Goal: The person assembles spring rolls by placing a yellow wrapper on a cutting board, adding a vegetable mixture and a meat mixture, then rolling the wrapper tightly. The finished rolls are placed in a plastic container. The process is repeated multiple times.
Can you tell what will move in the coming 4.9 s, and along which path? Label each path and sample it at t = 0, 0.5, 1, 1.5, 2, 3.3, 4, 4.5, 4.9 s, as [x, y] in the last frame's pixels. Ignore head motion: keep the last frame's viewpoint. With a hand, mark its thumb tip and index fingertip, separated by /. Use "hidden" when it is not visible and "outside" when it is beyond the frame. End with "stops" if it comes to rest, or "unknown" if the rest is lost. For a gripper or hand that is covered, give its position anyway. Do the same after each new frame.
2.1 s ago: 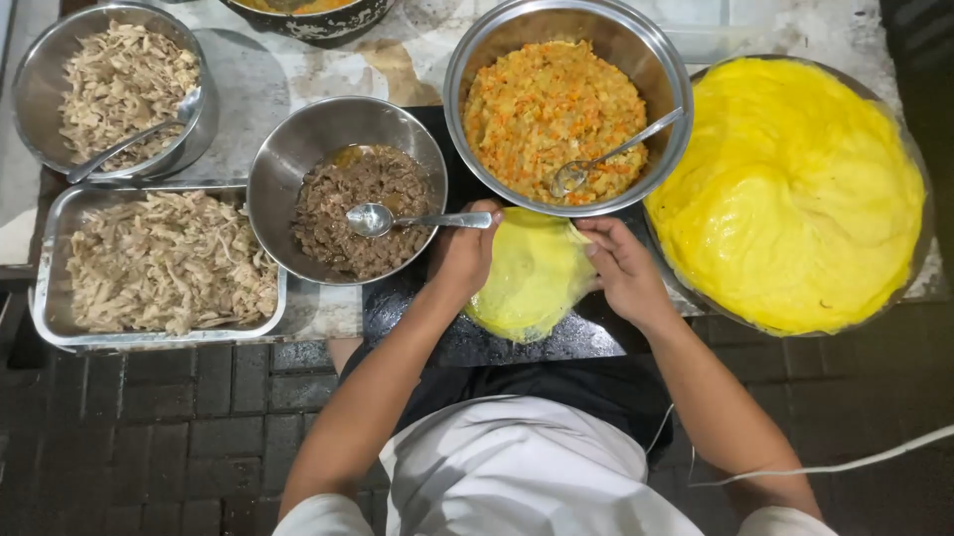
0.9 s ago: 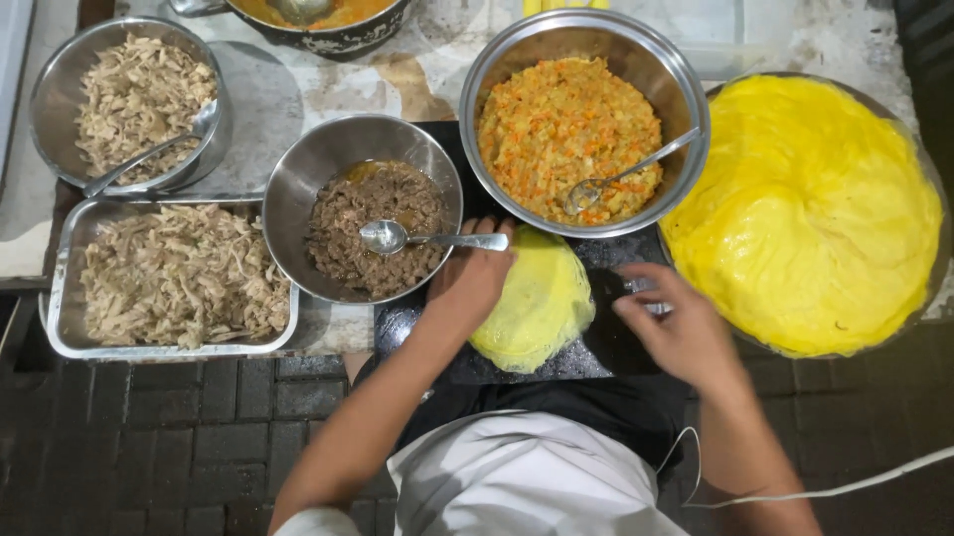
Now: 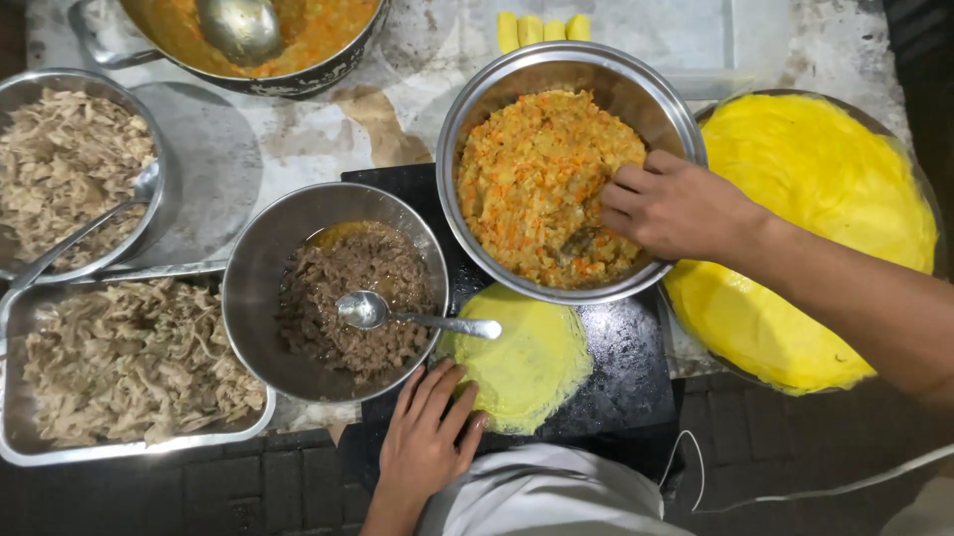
thin metal spoon with vegetable residue: [605, 228] [622, 209] [605, 235] [603, 240] [569, 391] [628, 338] [627, 231] stops
left hand: [482, 415]/[478, 390] [481, 411]/[476, 388] [478, 407]/[474, 383] [480, 418]/[475, 395] [501, 420]/[510, 402] [519, 406]/[519, 393] [515, 417]/[515, 385] [512, 415]/[516, 390] [495, 411]/[499, 401]
right hand: [631, 210]/[622, 214] [684, 225]/[632, 209] [649, 267]/[617, 242] [638, 244]/[619, 241] [590, 404]/[588, 413] [658, 368]/[644, 346] [551, 412]/[539, 391] [532, 410]/[521, 393] [540, 402]/[528, 397]

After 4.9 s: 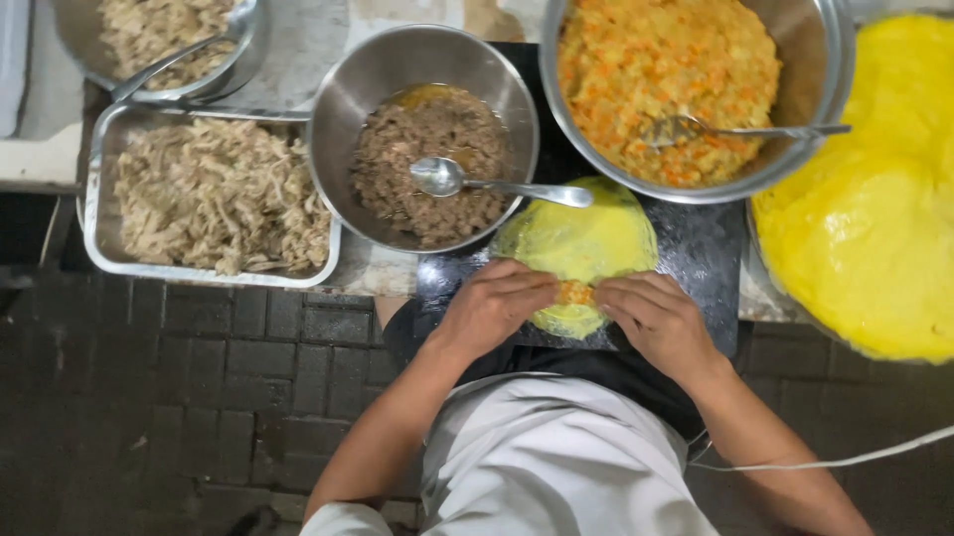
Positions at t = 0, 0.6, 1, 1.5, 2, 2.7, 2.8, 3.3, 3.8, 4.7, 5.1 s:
shiny metal meat spoon: [496, 186] [482, 185] [480, 137] [466, 144] [429, 170] [456, 214] [462, 217] [521, 226] [621, 273] [647, 283] [647, 288]
left hand: [554, 301]/[560, 292] [535, 296]/[550, 283] [529, 298]/[548, 280] [525, 291]/[537, 265] [500, 292]/[516, 268] [435, 274]/[427, 262] [427, 277]/[424, 267] [459, 289]/[456, 274] [555, 281]/[569, 273] [582, 296]/[587, 280] [591, 302]/[586, 286]
right hand: [600, 302]/[591, 294] [498, 202]/[488, 167] [476, 146]/[510, 148] [490, 164]/[455, 132] [436, 180]/[419, 175] [466, 216]/[450, 214] [467, 227]/[447, 212] [540, 229]/[519, 222] [638, 280]/[632, 279] [672, 295]/[671, 310] [666, 301]/[668, 318]

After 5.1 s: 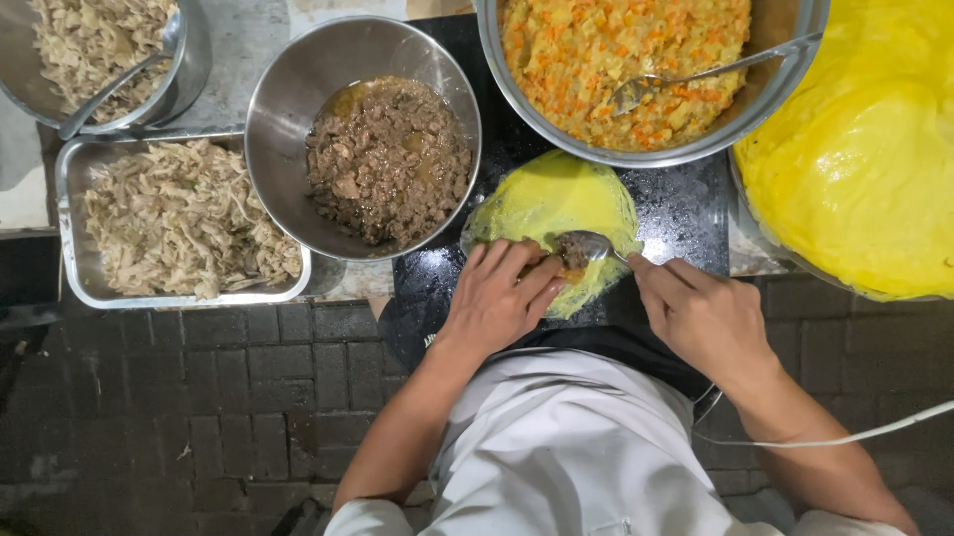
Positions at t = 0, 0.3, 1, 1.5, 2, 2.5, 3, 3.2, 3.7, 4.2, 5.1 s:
shiny metal meat spoon: [625, 259] [620, 262] [635, 249] [640, 259] [639, 267] [638, 272] [623, 231] [522, 200] [440, 182] stops
left hand: [565, 282]/[559, 265] [581, 285]/[575, 261] [555, 272]/[549, 252] [532, 276]/[534, 256] [526, 267]/[540, 251] [542, 264]/[550, 251] [556, 268]/[556, 265] [562, 290]/[570, 269] [516, 283]/[527, 249] [531, 275]/[539, 259] [549, 293]/[552, 259]
right hand: [644, 271]/[648, 288] [636, 276]/[628, 276] [660, 258]/[641, 246] [665, 268]/[655, 273] [661, 279]/[647, 265] [663, 284]/[649, 271] [654, 253]/[630, 228] [550, 229]/[519, 194] [493, 198]/[484, 149] [574, 287]/[565, 258] [567, 299]/[569, 255]

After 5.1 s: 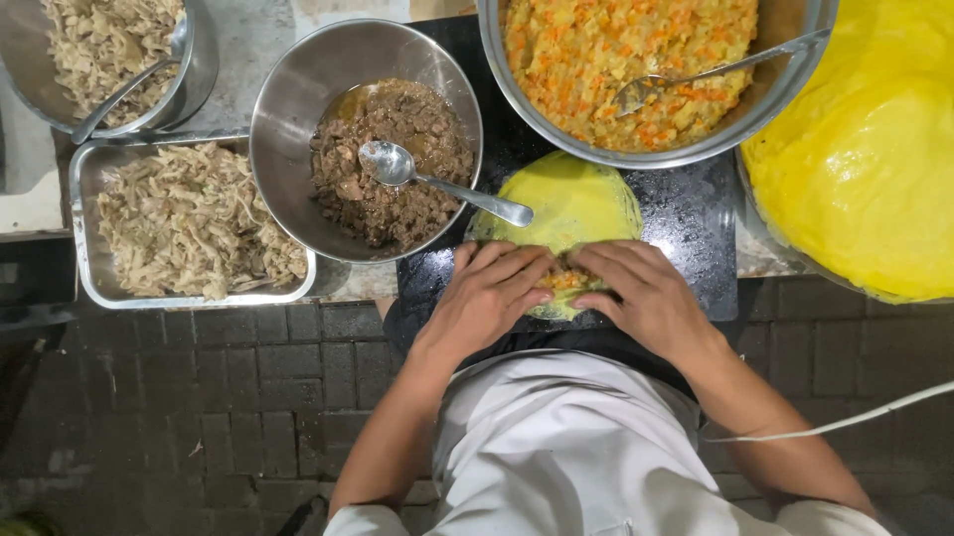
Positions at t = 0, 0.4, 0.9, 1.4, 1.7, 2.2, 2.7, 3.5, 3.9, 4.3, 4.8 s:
left hand: [552, 295]/[555, 261] [548, 320]/[543, 303] [553, 302]/[544, 299] [550, 255]/[549, 249] [555, 244]/[555, 236] [536, 245]/[537, 228] [524, 283]/[520, 248] [544, 275]/[554, 265] [542, 289]/[551, 277] [530, 293]/[533, 277] [540, 287]/[553, 266]
right hand: [570, 301]/[572, 256] [573, 320]/[574, 299] [559, 318]/[573, 292] [567, 272]/[573, 259] [579, 262]/[593, 220] [561, 275]/[558, 246] [604, 277]/[609, 259] [559, 285]/[555, 261] [559, 292]/[557, 273] [538, 301]/[542, 281] [544, 303]/[550, 290]

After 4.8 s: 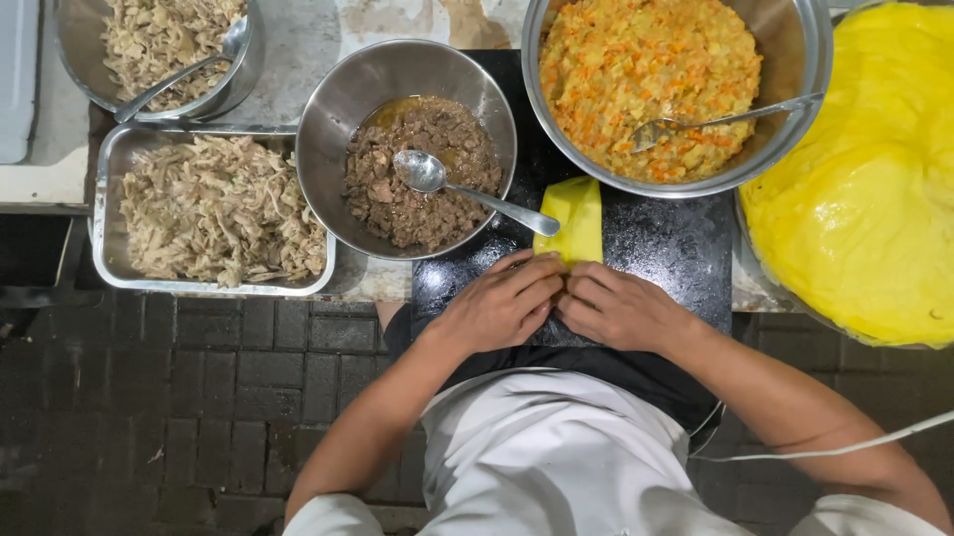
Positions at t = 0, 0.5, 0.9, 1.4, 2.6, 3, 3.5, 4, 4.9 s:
yellow spring roll wrapper: [571, 234] [572, 234] [573, 228] [577, 240] [576, 242] [576, 239] [579, 232] [578, 233] [583, 210]
left hand: [557, 299]/[570, 280] [552, 293]/[572, 247] [561, 261]/[567, 222] [561, 298]/[587, 262] [571, 294]/[581, 258] [556, 290]/[579, 249] [554, 282]/[532, 236] [560, 272]/[567, 249] [583, 241]/[584, 220]
right hand: [557, 316]/[563, 304] [570, 296]/[579, 281] [576, 244]/[588, 222] [577, 315]/[581, 281] [572, 310]/[586, 270] [575, 294]/[581, 253] [603, 306]/[630, 273] [586, 277]/[598, 256] [600, 218]/[604, 207]

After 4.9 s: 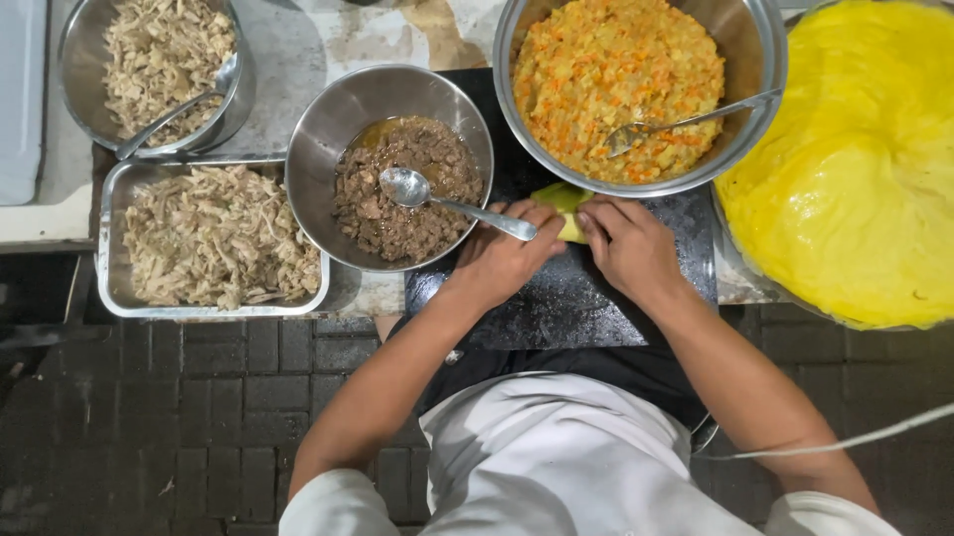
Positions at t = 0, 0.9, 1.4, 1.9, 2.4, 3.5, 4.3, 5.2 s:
yellow spring roll wrapper: [563, 213] [566, 292] [566, 292] [565, 292] [559, 291] [563, 289] [566, 275] [584, 287]
left hand: [565, 243]/[564, 223] [553, 315]/[547, 264] [549, 278]/[550, 267] [547, 272]/[536, 271] [537, 269]/[536, 266] [547, 334]/[552, 289] [553, 268]/[548, 265] [569, 296]/[569, 279]
right hand: [580, 220]/[583, 209] [579, 319]/[574, 291] [575, 319]/[575, 290] [570, 321]/[576, 290] [564, 323]/[566, 267] [561, 324]/[561, 258] [561, 306]/[575, 250] [604, 271]/[608, 262]

